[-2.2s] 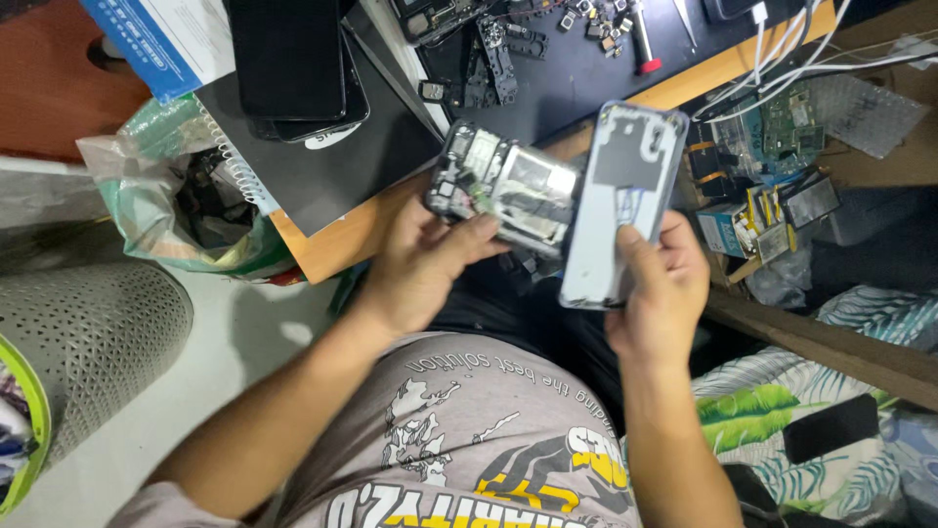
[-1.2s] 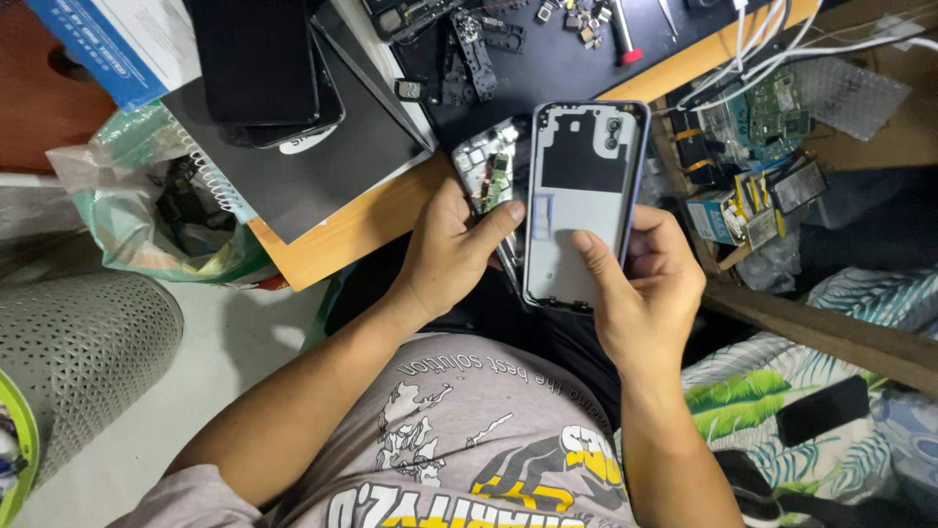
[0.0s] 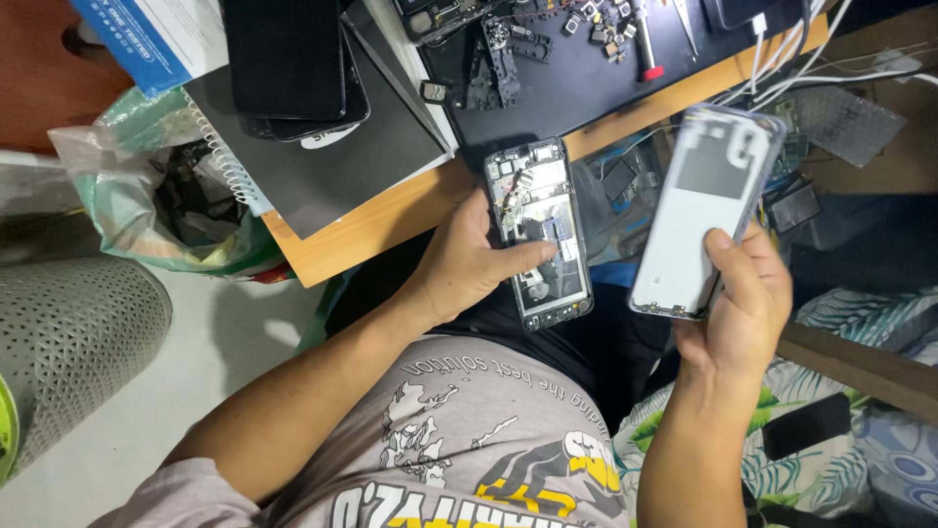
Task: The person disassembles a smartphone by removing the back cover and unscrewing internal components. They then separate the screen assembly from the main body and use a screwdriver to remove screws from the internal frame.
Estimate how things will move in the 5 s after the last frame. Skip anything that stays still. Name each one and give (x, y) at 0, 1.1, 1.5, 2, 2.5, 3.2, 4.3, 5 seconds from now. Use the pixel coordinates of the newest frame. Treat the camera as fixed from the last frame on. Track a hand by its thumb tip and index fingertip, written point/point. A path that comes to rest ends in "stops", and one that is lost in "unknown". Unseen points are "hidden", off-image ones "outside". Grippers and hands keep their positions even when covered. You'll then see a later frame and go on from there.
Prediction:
phone chassis with exposed internals: (536, 235) (540, 234) (544, 247) (538, 238) (535, 245) hidden (574, 274) (556, 268)
purple phone back cover: (703, 213) (665, 263) (614, 257) (574, 239) (572, 239) (553, 222) (583, 253) (560, 245)
left hand: (548, 251)/(540, 197) (557, 253)/(549, 194) (560, 262)/(553, 202) (561, 251)/(550, 205) (534, 223)/(550, 212) (538, 207)/(551, 211) (534, 236)/(540, 216) (538, 262)/(543, 241)
right hand: (716, 239)/(713, 212) (678, 278)/(652, 219) (625, 257)/(619, 208) (552, 284)/(593, 211) (544, 284)/(589, 207) (513, 286)/(562, 213) (604, 281)/(617, 260) (617, 258)/(628, 240)

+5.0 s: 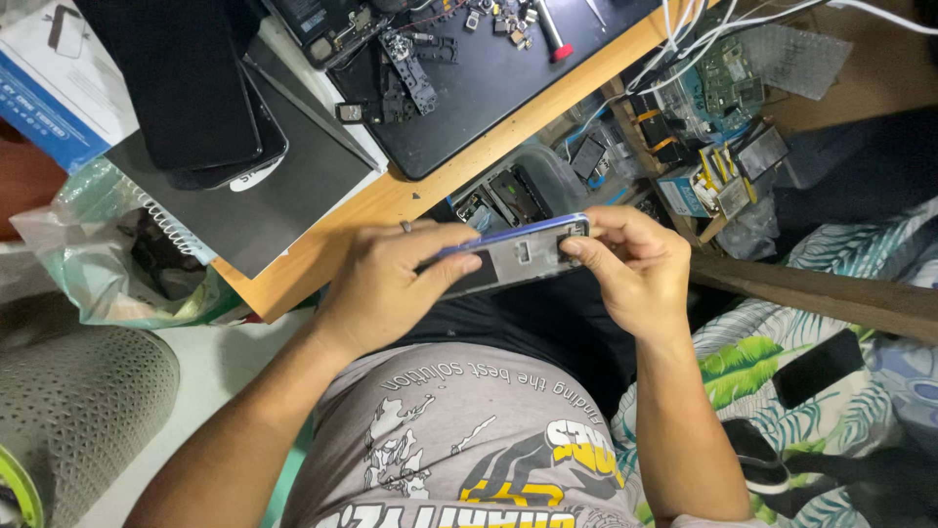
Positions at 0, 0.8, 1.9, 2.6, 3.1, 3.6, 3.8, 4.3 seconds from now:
phone chassis with exposed internals: (506, 261) (512, 264) (474, 259) (485, 253) (488, 257) (486, 285) (482, 285) (508, 260)
purple phone back cover: (506, 238) (512, 252) (472, 247) (494, 231) (494, 231) (510, 239) (497, 237) (511, 254)
left hand: (481, 260)/(482, 238) (502, 267)/(505, 238) (472, 253)/(476, 239) (454, 248)/(459, 236) (476, 253)/(464, 240) (489, 249)/(486, 226) (480, 254)/(478, 236) (323, 173)/(276, 129)
right hand: (570, 238)/(576, 218) (530, 255)/(541, 231) (497, 257)/(507, 239) (518, 247)/(528, 224) (524, 241)/(533, 218) (528, 250)/(525, 226) (531, 247)/(529, 222) (527, 273)/(524, 252)

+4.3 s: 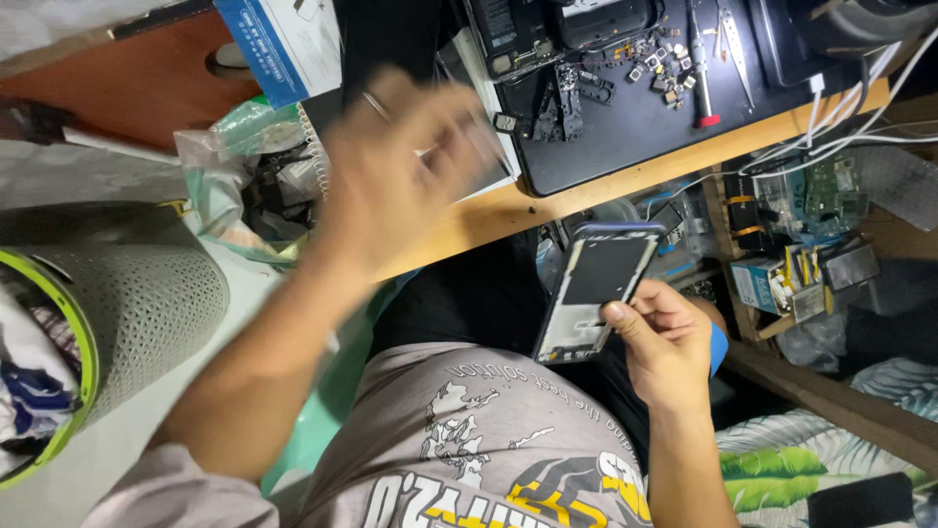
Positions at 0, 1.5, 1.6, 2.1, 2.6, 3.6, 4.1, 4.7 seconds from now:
phone chassis with exposed internals: (594, 293) (647, 229) (660, 225) hidden hidden hidden hidden hidden
purple phone back cover: (598, 289) (659, 229) (668, 228) hidden hidden hidden hidden hidden
black phone screen panel: (384, 41) (614, 209) (624, 218) (616, 266) (593, 267) (663, 267) (690, 259) (680, 255)
silver-edged smartphone with black screen: (425, 97) (425, 97) (425, 97) (425, 97) (397, 36) (602, 158) (640, 231) (646, 233)
left hand: (493, 162)/(469, 115) (611, 277)/(565, 138) (619, 286)/(576, 155) (466, 113)/(414, 43) (432, 81)/(346, 11) (584, 186)/(613, 135) (620, 248)/(618, 190) (620, 245)/(633, 196)
right hand: (608, 311)/(611, 291) (633, 258)/(639, 235) (638, 260)/(643, 236) (633, 278)/(629, 258) (607, 280)/(604, 260) (673, 279)/(678, 254) (664, 276)/(663, 253) (666, 262)/(685, 227)

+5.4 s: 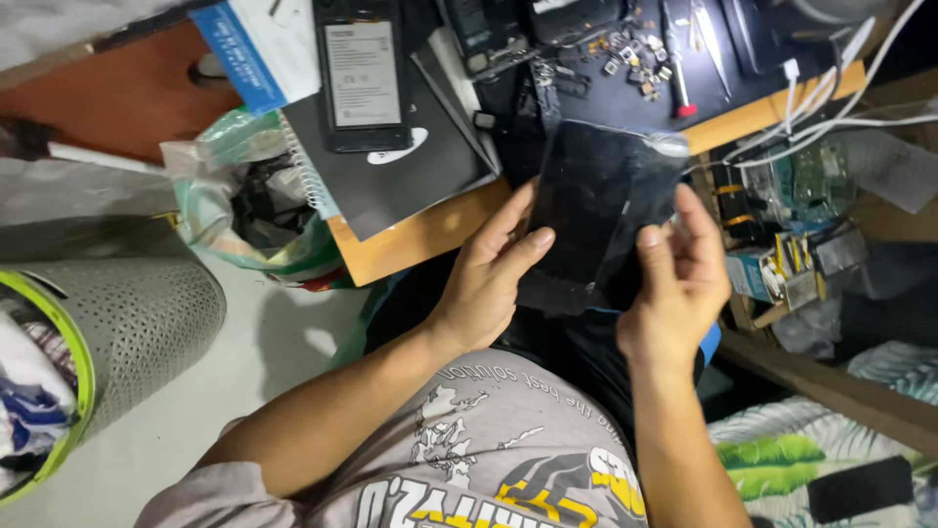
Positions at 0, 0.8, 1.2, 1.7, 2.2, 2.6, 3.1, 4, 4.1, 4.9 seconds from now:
black phone screen panel: (645, 220) (365, 58) (406, 66) stops
silver-edged smartphone with black screen: (583, 217) (608, 231) (590, 233) (669, 275) (656, 268) (659, 267) (663, 276) (675, 285) (670, 284) (611, 271)
white phone back cover with grey inside: hidden hidden hidden (652, 273) hidden hidden hidden (666, 286) (660, 284) (607, 273)
left hand: (550, 238)/(554, 178) (550, 271)/(565, 260) (552, 244)/(572, 226) (635, 279)/(652, 234) (627, 242)/(641, 201) (622, 230)/(641, 190) (613, 243)/(636, 224) (624, 265)/(640, 218) (618, 260)/(623, 198) (579, 244)/(618, 241)
right hand: (645, 233)/(679, 196) (400, 67)/outside (581, 232)/(616, 183) (649, 300)/(641, 230) (610, 300)/(661, 226) (595, 304)/(678, 229) (589, 319)/(690, 242) (710, 318)/(641, 261) (707, 313)/(644, 254) (611, 275)/(630, 253)

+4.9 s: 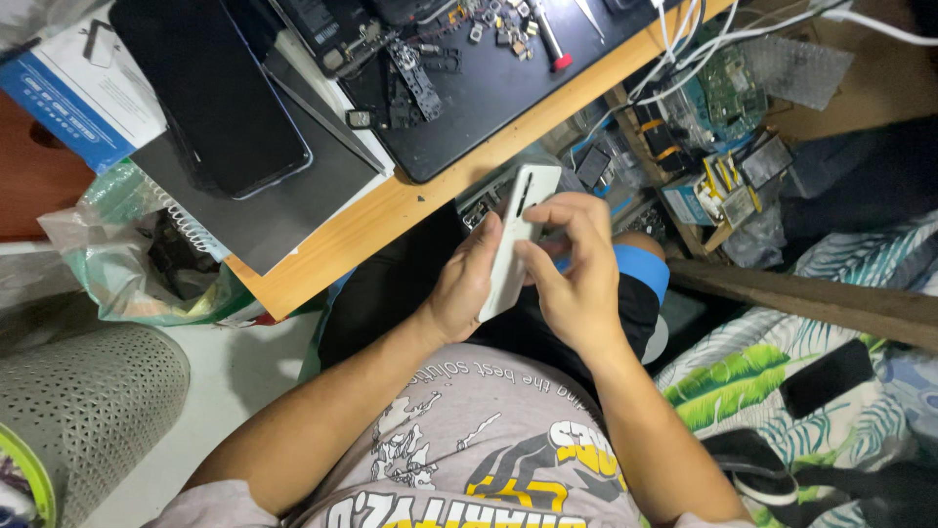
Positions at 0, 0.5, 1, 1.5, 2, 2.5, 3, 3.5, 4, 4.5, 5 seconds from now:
silver-edged smartphone with black screen: (513, 242) (512, 245) (514, 246) (510, 245) (518, 246) (503, 248) (517, 239) (483, 246) (528, 238) (551, 230) (551, 279)
white phone back cover with grey inside: (517, 242) (518, 242) (520, 243) (566, 261) (630, 238) (619, 242) (255, 124) (249, 94) stops
left hand: (488, 219)/(532, 204) (502, 229)/(523, 192) (502, 233)/(521, 195) (471, 213)/(534, 214) (498, 240)/(540, 212) (504, 259)/(516, 219) (502, 255)/(518, 250) (460, 207)/(518, 209) (497, 216)/(532, 192) (537, 246)/(514, 172) (529, 243)/(545, 232)
right hand: (524, 242)/(536, 216) (519, 224)/(522, 225) (520, 228)/(522, 228) (595, 225)/(595, 225) (677, 218)/(671, 218) (662, 218)/(656, 210) (286, 87)/(292, 45) (483, 204)/(479, 189) (502, 297)/(543, 232) (545, 274)/(562, 234) (567, 265)/(549, 221)

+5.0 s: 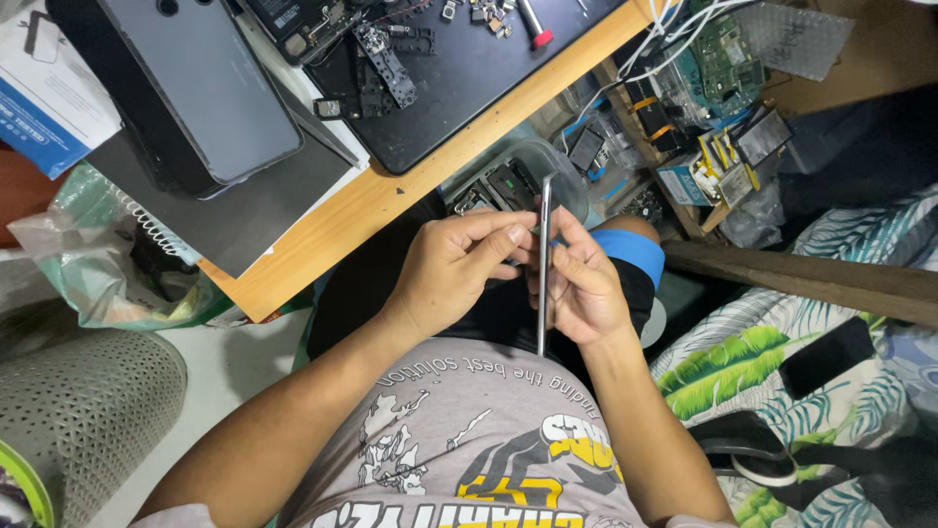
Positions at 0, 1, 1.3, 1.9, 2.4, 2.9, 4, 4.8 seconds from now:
silver-edged smartphone with black screen: (544, 267) (534, 275) (534, 277) (527, 276) (526, 279) (528, 289) (535, 285) (537, 286)
left hand: (517, 230)/(536, 218) (520, 241)/(534, 188) (525, 247)/(533, 189) (505, 251)/(518, 201) (494, 255)/(504, 217) (487, 268)/(496, 251) (497, 269)/(513, 226) (493, 275)/(502, 244)
right hand: (560, 251)/(542, 205) (547, 267)/(554, 196) (546, 269)/(549, 200) (532, 274)/(552, 205) (529, 285)/(552, 210) (543, 303)/(558, 221) (540, 292)/(563, 212) (547, 299)/(569, 217)

